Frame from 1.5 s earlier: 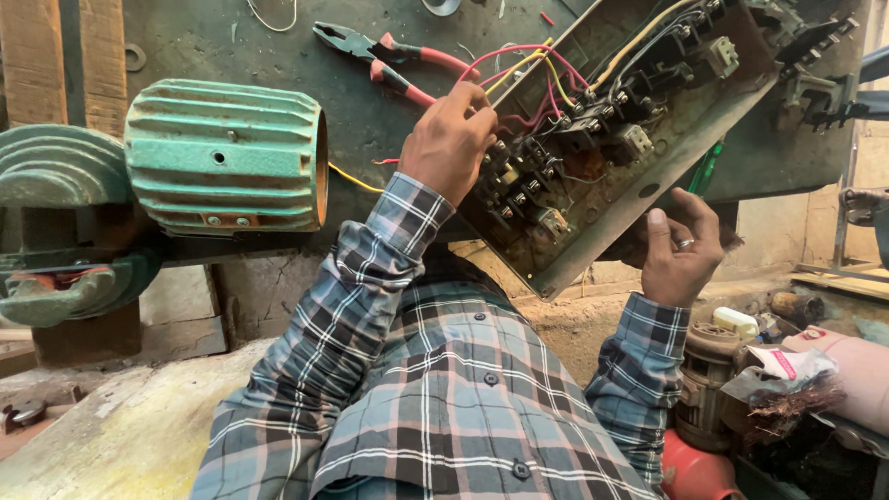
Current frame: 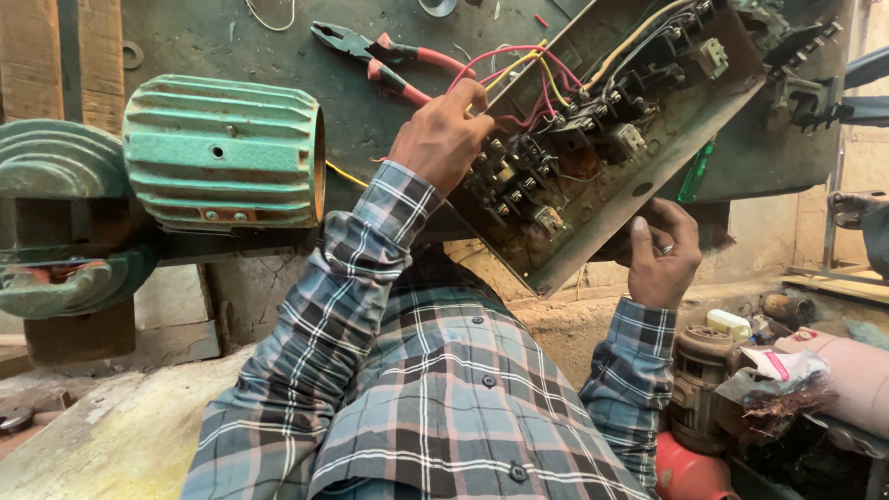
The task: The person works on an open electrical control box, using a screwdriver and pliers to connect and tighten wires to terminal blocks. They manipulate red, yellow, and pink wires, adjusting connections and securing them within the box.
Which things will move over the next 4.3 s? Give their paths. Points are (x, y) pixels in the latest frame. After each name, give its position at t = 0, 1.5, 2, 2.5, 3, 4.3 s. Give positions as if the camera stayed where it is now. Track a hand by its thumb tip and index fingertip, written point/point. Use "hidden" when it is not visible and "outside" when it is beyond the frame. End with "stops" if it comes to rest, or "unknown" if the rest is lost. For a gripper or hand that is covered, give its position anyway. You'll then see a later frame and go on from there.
red wire: (511, 119) (513, 121) (513, 124) (507, 124) (500, 123) (485, 132)
left hand: (484, 132)/(480, 131) (485, 139)/(490, 130) (479, 144)/(481, 144) (490, 154)/(494, 140) (486, 149)/(484, 137) (475, 149)/(472, 150)

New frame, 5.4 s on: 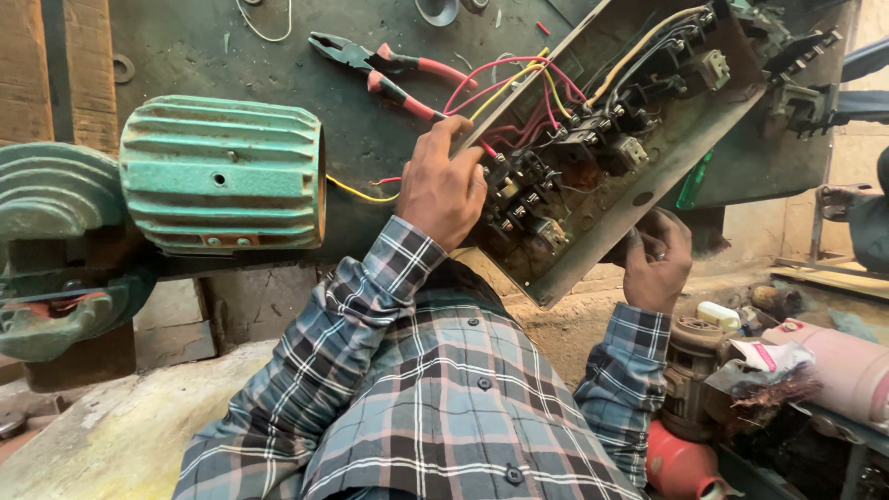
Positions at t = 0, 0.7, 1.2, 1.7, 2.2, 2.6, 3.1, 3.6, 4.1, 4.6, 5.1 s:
red wire: (489, 144) (477, 130) (479, 135) (478, 137) (477, 140) (474, 142) (473, 141) (475, 144) (481, 146) (490, 122) (494, 125)
left hand: (481, 172)/(482, 154) (473, 167)/(474, 144) (466, 168)/(471, 139) (465, 169)/(472, 139) (464, 187)/(471, 147) (461, 191)/(471, 149) (456, 191)/(469, 149) (462, 193)/(473, 153) (466, 193)/(478, 158) (468, 184)/(477, 158) (479, 169)/(481, 150)
right hand: (630, 229)/(648, 208) (532, 135)/(514, 108) (522, 139)/(499, 98) (521, 139)/(498, 99) (512, 149)/(499, 103) (508, 150)/(499, 99) (506, 152)/(500, 99) (512, 140)/(509, 110) (519, 144)/(477, 126) (500, 184)/(482, 130) (503, 188)/(500, 136)

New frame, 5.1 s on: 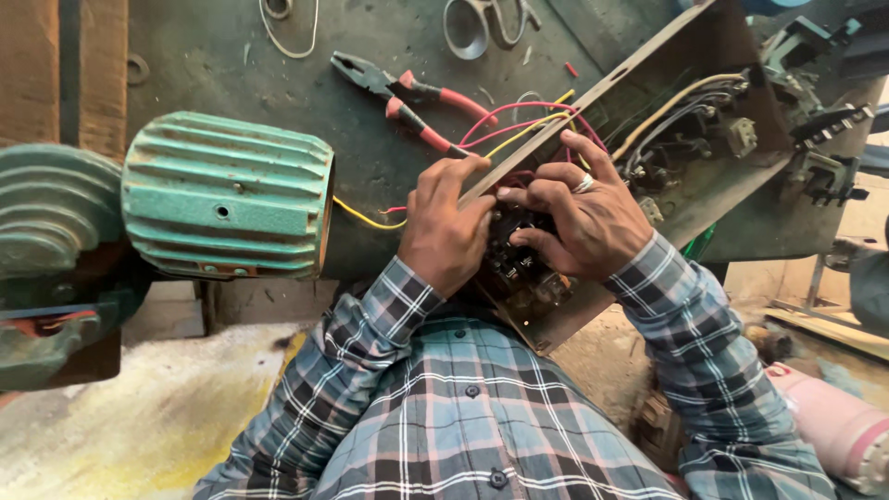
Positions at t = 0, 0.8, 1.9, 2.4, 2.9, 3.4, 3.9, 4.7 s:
green-handled screwdriver: (697, 243) hidden (620, 251) (615, 241) (605, 222) (613, 226) (577, 229) (597, 240)
red wire: (511, 178) (537, 194) (527, 186) (532, 184) (530, 184) (526, 180) (522, 179) (514, 180)
left hand: (489, 218)/(493, 200) (497, 217)/(520, 207) (491, 205)/(507, 205) (496, 203)/(512, 204) (497, 201)/(507, 203) (492, 201)/(499, 204) (493, 200)/(494, 202) (485, 204)/(492, 204)
right hand: (511, 242)/(516, 192) (714, 229)/(729, 227) (618, 273)/(602, 253) (622, 260)/(598, 245) (602, 249)/(665, 241) (603, 257)/(662, 242) (571, 251)/(620, 231) (575, 271)/(642, 283)

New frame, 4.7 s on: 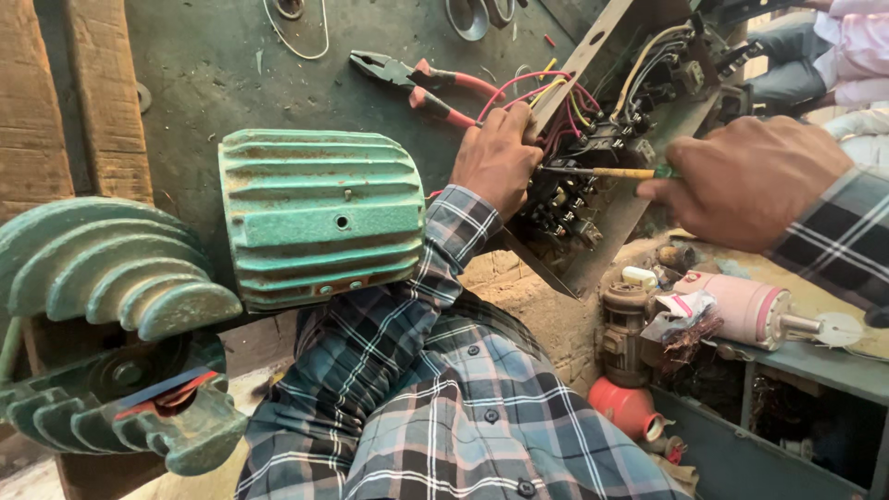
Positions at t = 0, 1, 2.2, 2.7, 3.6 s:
green-handled screwdriver: (646, 174) (632, 186) (632, 180) (630, 168) (754, 231)
left hand: (533, 168)/(537, 167) (528, 177)/(533, 176) (533, 172)/(531, 172) (529, 177)/(532, 170) (505, 160)/(524, 152)
right hand: (657, 198)/(720, 191) (651, 212)/(691, 184) (664, 204)/(659, 153) (663, 192)/(679, 152) (764, 239)/(793, 224)

